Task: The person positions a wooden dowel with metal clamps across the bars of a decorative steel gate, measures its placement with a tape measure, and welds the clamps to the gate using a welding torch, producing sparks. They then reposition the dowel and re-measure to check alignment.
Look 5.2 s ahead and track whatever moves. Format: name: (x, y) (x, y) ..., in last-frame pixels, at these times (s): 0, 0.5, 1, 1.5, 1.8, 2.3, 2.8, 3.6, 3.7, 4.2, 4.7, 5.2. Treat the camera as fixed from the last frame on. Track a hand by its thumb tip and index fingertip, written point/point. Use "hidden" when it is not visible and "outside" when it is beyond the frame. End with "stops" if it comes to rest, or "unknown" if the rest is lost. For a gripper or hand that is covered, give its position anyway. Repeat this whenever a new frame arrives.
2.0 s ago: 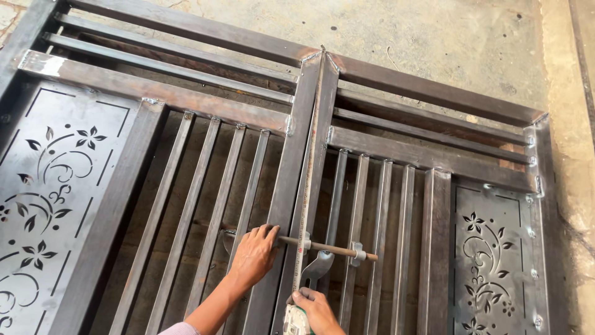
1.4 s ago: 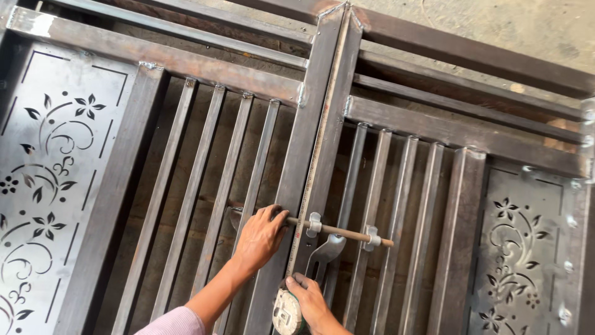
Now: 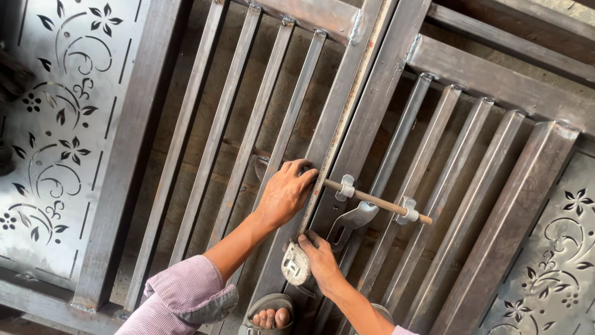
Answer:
white and green tape measure: (296, 264) (296, 264) (295, 264) (298, 264) (298, 265) (294, 248) (291, 262) (299, 264) (308, 264) (380, 315) outside (425, 307)
brown dowel rod with metal clamps: (374, 200) (374, 201) (374, 200) (374, 201) (374, 200) (375, 201) (374, 200) (371, 199) (372, 199) (375, 204) (384, 218) (381, 208)
left hand: (311, 185)/(315, 170) (311, 185)/(315, 170) (312, 185)/(315, 171) (312, 189)/(314, 171) (311, 188)/(313, 172) (312, 188)/(314, 172) (310, 188)/(313, 171) (309, 188)/(313, 170) (310, 189)/(314, 170) (317, 199)/(326, 176) (337, 225)/(349, 200) (392, 252)/(390, 238)
right hand: (301, 235)/(292, 239) (301, 234)/(292, 238) (301, 234)/(293, 239) (303, 236)/(296, 241) (303, 237)/(300, 239) (294, 224)/(294, 219) (295, 234)/(288, 236) (300, 237)/(293, 238) (311, 237)/(304, 238) (388, 293)/(392, 275) (383, 320)/(384, 311) (421, 284)/(425, 281)

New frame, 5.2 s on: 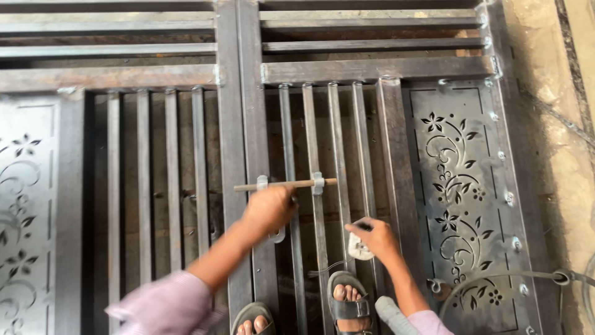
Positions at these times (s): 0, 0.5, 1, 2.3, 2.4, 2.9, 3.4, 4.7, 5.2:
white and green tape measure: (360, 245) (351, 255) (373, 279) (349, 196) (345, 226) (340, 238) stops
left hand: (296, 205)/(292, 197) (344, 234)/(338, 246) (339, 199)/(327, 207) (309, 196)/(309, 164) (314, 198)/(313, 163) (318, 192)/(317, 160) stops
right hand: (346, 227)/(354, 226) (353, 240)/(351, 236) (361, 287)/(374, 261) (336, 183)/(350, 182) (333, 208)/(348, 205) (329, 223)/(342, 225) stops

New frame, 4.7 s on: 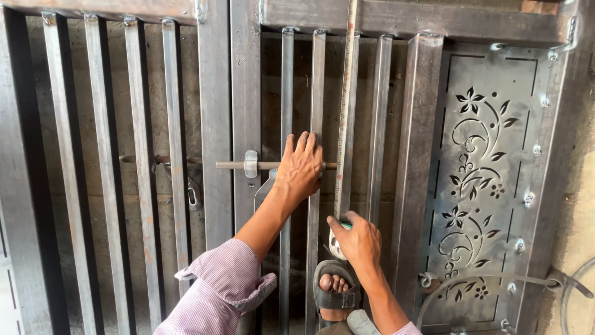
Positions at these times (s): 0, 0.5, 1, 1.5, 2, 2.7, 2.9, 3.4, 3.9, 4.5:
white and green tape measure: (338, 241) (335, 241) (336, 241) (337, 242) (336, 241) (335, 241) (346, 236) (444, 221) stops
small dark metal piece: hidden hidden hidden hidden hidden hidden hidden hidden (356, 199) (326, 186)
left hand: (316, 181)/(316, 145) (317, 179)/(317, 144) (317, 179)/(316, 144) (316, 178)/(316, 144) (315, 176)/(315, 144) (315, 175)/(317, 144) (314, 168)/(316, 142) (298, 164)/(300, 147) (305, 157)/(312, 150) (313, 144)/(316, 144)
right hand: (330, 218)/(343, 218) (327, 219)/(340, 221) (326, 219)/(338, 221) (327, 218)/(338, 219) (326, 218)/(338, 220) (325, 220)/(339, 222) (336, 214)/(354, 204) (440, 194)/(461, 191) (347, 192)/(355, 186) (314, 176)/(320, 171)

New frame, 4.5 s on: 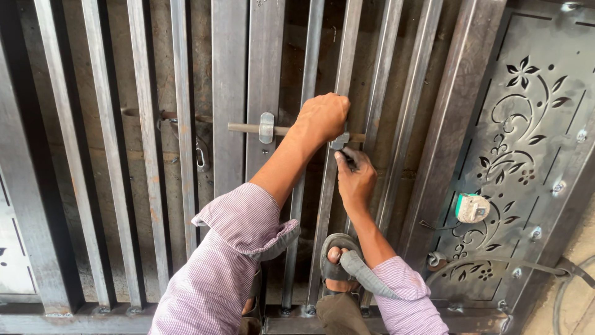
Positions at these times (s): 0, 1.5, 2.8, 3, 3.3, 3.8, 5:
left hand: (340, 112)/(342, 111) (341, 117)/(342, 113) (339, 118)/(339, 111) (340, 117)/(339, 111) (340, 115)/(338, 111) (337, 116)/(337, 111) (339, 162)/(343, 151)
right hand: (336, 147)/(344, 143) (337, 145)/(343, 142) (337, 146)/(343, 143) (338, 145)/(343, 143) (337, 144)/(344, 143) (337, 144)/(343, 143) (466, 204)/(489, 201)

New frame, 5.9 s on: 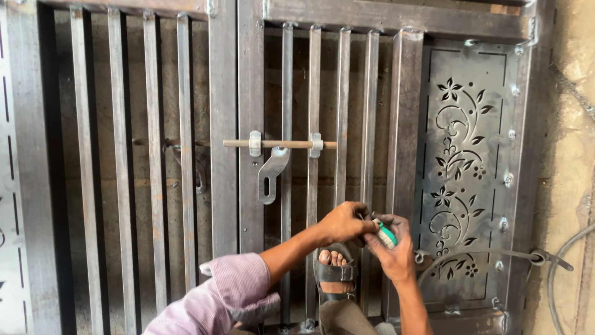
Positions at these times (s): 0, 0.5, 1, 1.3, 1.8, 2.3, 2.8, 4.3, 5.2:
white and green tape measure: (384, 234) (375, 305) (390, 221) (377, 146) (339, 195) (332, 209) (332, 209) (433, 204) (433, 204)
small dark metal piece: hidden hidden hidden hidden hidden hidden hidden (352, 172) (317, 156)
left hand: (375, 224)/(369, 224) (295, 85)/(300, 95) (319, 144)/(323, 110) (314, 150)/(326, 112) (316, 148)/(318, 118) (316, 157)/(319, 124) (316, 159)/(317, 124) (310, 137)/(321, 121) (317, 124)/(314, 128)
right hand: (367, 236)/(384, 217) (357, 301)/(360, 284) (376, 201)/(385, 202) (362, 122)/(373, 127) (328, 171)/(338, 175) (326, 186)/(334, 191) (326, 184)/(335, 189) (338, 165)/(351, 161) (306, 142)/(322, 147)

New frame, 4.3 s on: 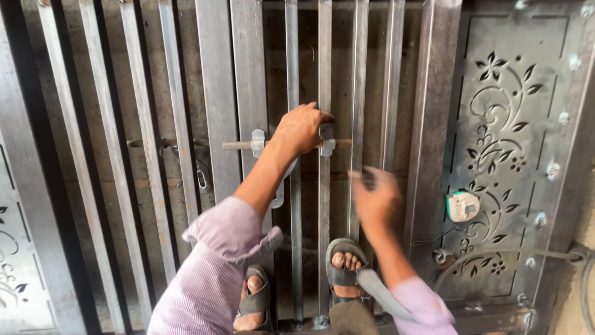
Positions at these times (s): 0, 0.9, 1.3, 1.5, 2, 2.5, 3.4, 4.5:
small dark metal piece: (368, 179) (328, 159) (327, 159) (327, 158) (326, 158) (327, 159) (330, 159) (332, 160)
left hand: (320, 138)/(333, 118) (328, 122)/(325, 126) (326, 118)/(335, 122) (324, 119)/(325, 125) (325, 119)/(322, 125) (323, 120)/(322, 125) (316, 134)/(332, 122) (321, 133)/(327, 129)
right hand: (352, 171)/(368, 165) (315, 143)/(334, 149) (314, 143)/(332, 150) (314, 143)/(331, 149) (314, 142)/(332, 146) (314, 144)/(333, 147) stops

